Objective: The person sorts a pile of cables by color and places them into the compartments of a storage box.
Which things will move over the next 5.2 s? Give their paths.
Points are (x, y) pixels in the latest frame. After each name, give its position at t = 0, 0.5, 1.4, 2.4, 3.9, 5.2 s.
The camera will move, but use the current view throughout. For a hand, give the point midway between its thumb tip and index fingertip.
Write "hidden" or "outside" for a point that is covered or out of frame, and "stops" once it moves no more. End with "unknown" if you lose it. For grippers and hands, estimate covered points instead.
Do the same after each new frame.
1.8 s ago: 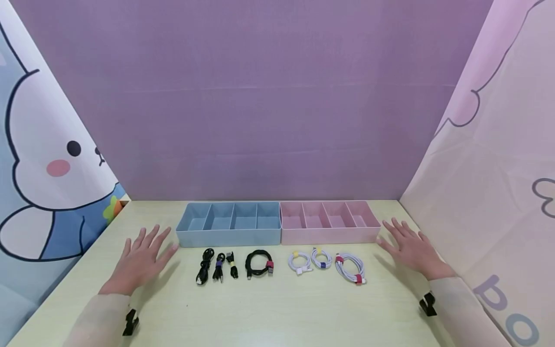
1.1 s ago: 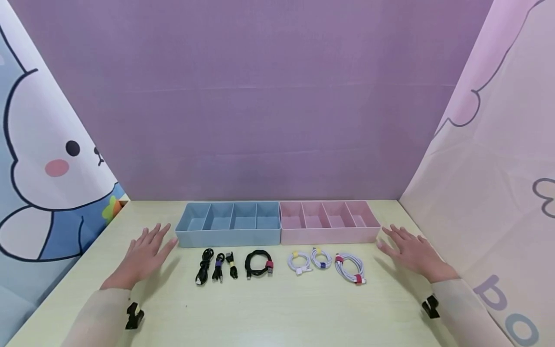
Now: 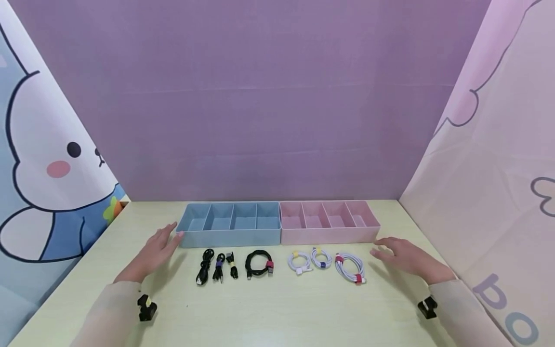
white coiled cable with red ties: (350, 268) (350, 268) (350, 268) (350, 268) (350, 267) (344, 258)
right hand: (372, 248) (365, 250) (353, 255) (349, 259) (354, 260) (350, 250)

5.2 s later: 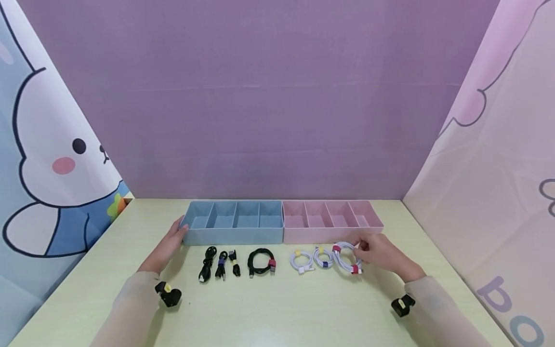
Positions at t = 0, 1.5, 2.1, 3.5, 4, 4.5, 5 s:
white coiled cable with red ties: (347, 258) (332, 244) (327, 239) (315, 228) (311, 226) (307, 221) (304, 217)
right hand: (353, 250) (339, 237) (334, 232) (321, 224) (318, 221) (313, 216) (310, 212)

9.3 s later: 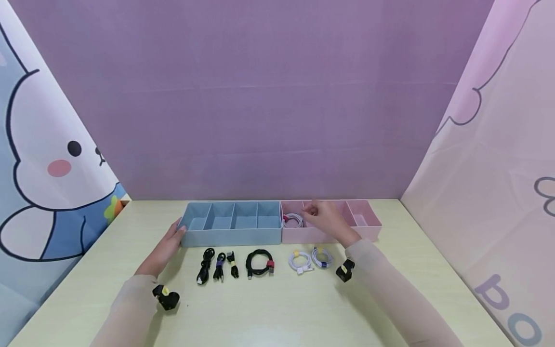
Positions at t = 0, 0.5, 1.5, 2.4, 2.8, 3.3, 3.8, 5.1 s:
right hand: (300, 214) (304, 217) (311, 228) (317, 238) (318, 243) (322, 247) (323, 251) (324, 256)

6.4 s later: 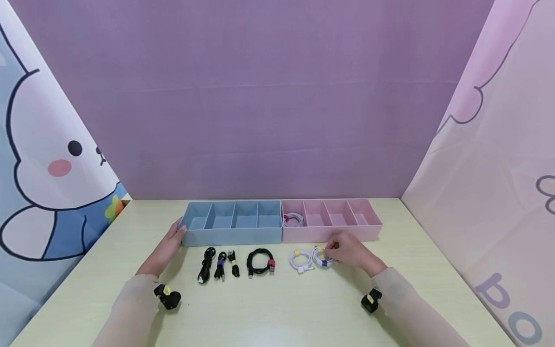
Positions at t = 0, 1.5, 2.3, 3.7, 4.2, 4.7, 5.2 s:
white coiled cable with yellow and blue ties: (323, 256) (318, 247) (313, 238) (305, 225) (301, 222) (300, 219) (297, 217)
right hand: (325, 254) (320, 245) (316, 235) (307, 222) (304, 220) (302, 217) (299, 214)

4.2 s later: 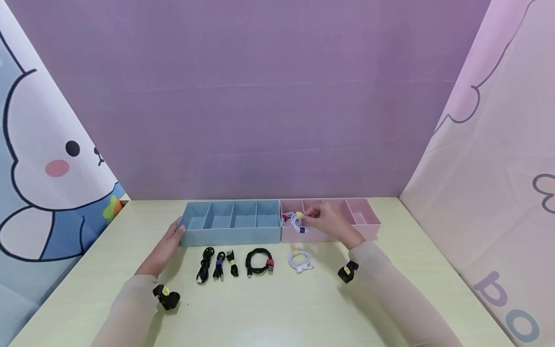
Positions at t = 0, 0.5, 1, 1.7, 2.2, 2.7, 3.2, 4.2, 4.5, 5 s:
right hand: (302, 219) (301, 216) (298, 214) (295, 213) (296, 212) (297, 213) (298, 217) (304, 227) (305, 230) (305, 239)

